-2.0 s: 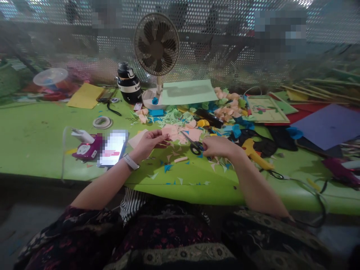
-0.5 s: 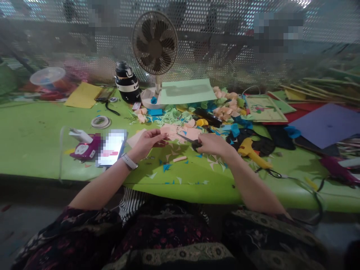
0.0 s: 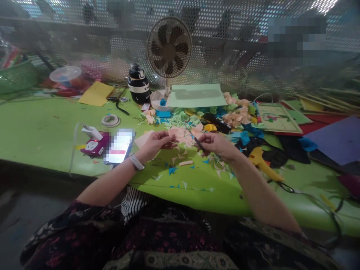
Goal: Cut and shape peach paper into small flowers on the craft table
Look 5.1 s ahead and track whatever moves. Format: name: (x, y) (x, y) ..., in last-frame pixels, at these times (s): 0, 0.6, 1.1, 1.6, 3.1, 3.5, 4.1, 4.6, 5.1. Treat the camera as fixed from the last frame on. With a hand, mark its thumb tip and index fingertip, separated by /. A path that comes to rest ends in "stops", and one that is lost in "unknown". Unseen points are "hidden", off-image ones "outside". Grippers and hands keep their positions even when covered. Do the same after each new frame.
black-handled scissors: (197, 142) (188, 147) stops
right hand: (193, 147)/(199, 145) (181, 152)/(190, 149) (181, 153)/(190, 150) (180, 152)/(191, 150) stops

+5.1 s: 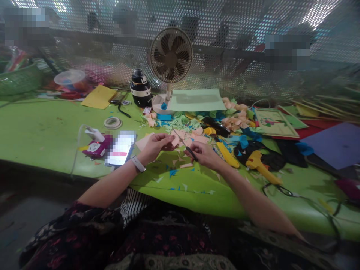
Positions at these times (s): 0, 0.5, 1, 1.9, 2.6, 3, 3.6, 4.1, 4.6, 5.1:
narrow folded peach paper strip: (186, 166) (186, 166) (186, 166) (186, 166) (186, 166) (186, 166) (187, 162) (186, 148) (186, 155) (182, 150)
left hand: (175, 137)/(173, 141) (173, 135)/(171, 138) (171, 134)/(172, 137) (176, 143)/(174, 124) (177, 151)/(178, 144) (175, 150)/(174, 146) (180, 148)/(179, 148) (184, 150)/(183, 153) (185, 160)/(184, 162) (183, 151)/(181, 152)
right hand: (182, 152)/(191, 154) (185, 149)/(194, 151) (190, 149)/(196, 150) (187, 146)/(189, 149) (184, 152)/(187, 155) (201, 145)/(203, 147) (190, 164)/(191, 165) (188, 151)/(189, 150) (187, 154)/(191, 156) (193, 147)/(195, 145)

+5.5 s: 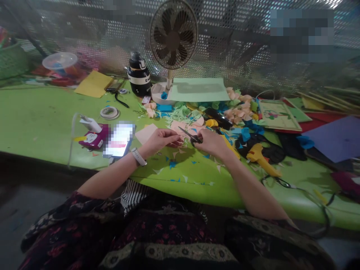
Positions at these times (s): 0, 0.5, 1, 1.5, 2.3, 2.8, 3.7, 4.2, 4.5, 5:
narrow folded peach paper strip: (179, 139) (176, 139) (176, 130) (172, 125) (168, 120) (171, 123) stops
left hand: (181, 137)/(181, 139) (179, 132)/(178, 135) (176, 128)/(176, 130) (172, 124)/(173, 125) (170, 121)/(171, 123) (171, 123)/(173, 124) (171, 124)/(173, 124) (168, 119)/(172, 125) stops
right hand: (197, 143)/(199, 139) (198, 144)/(202, 142) (200, 145)/(202, 142) (200, 145)/(205, 145) (193, 149)/(199, 145) stops

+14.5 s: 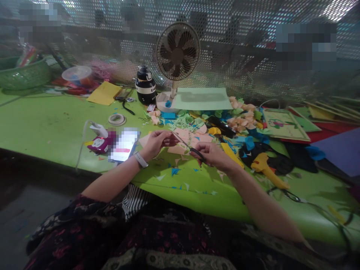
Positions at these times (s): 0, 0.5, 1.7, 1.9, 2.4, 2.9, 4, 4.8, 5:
black-handled scissors: (191, 149) (191, 149) (201, 160) (201, 160) (201, 160) (201, 160) hidden hidden hidden
narrow folded peach paper strip: (174, 135) (173, 134) (166, 132) (166, 130) hidden hidden hidden hidden hidden
folded peach paper rectangle: (176, 150) (176, 150) (176, 150) (176, 150) (176, 150) (176, 150) (177, 148) (184, 148) (183, 148)
left hand: (172, 133)/(173, 136) (171, 131)/(173, 134) (169, 131)/(170, 129) (169, 134)/(169, 127) (166, 139)/(165, 125) (165, 131)/(166, 122) (182, 139)/(181, 145) (186, 151)/(188, 150) (187, 151)/(188, 151)
right hand: (187, 155)/(196, 156) (188, 154)/(196, 156) (209, 146)/(209, 144) (203, 145)/(201, 142) (201, 142)/(199, 139) (190, 138)/(186, 137) (183, 148)/(180, 148) (186, 147)/(188, 148) (186, 147)/(189, 148)

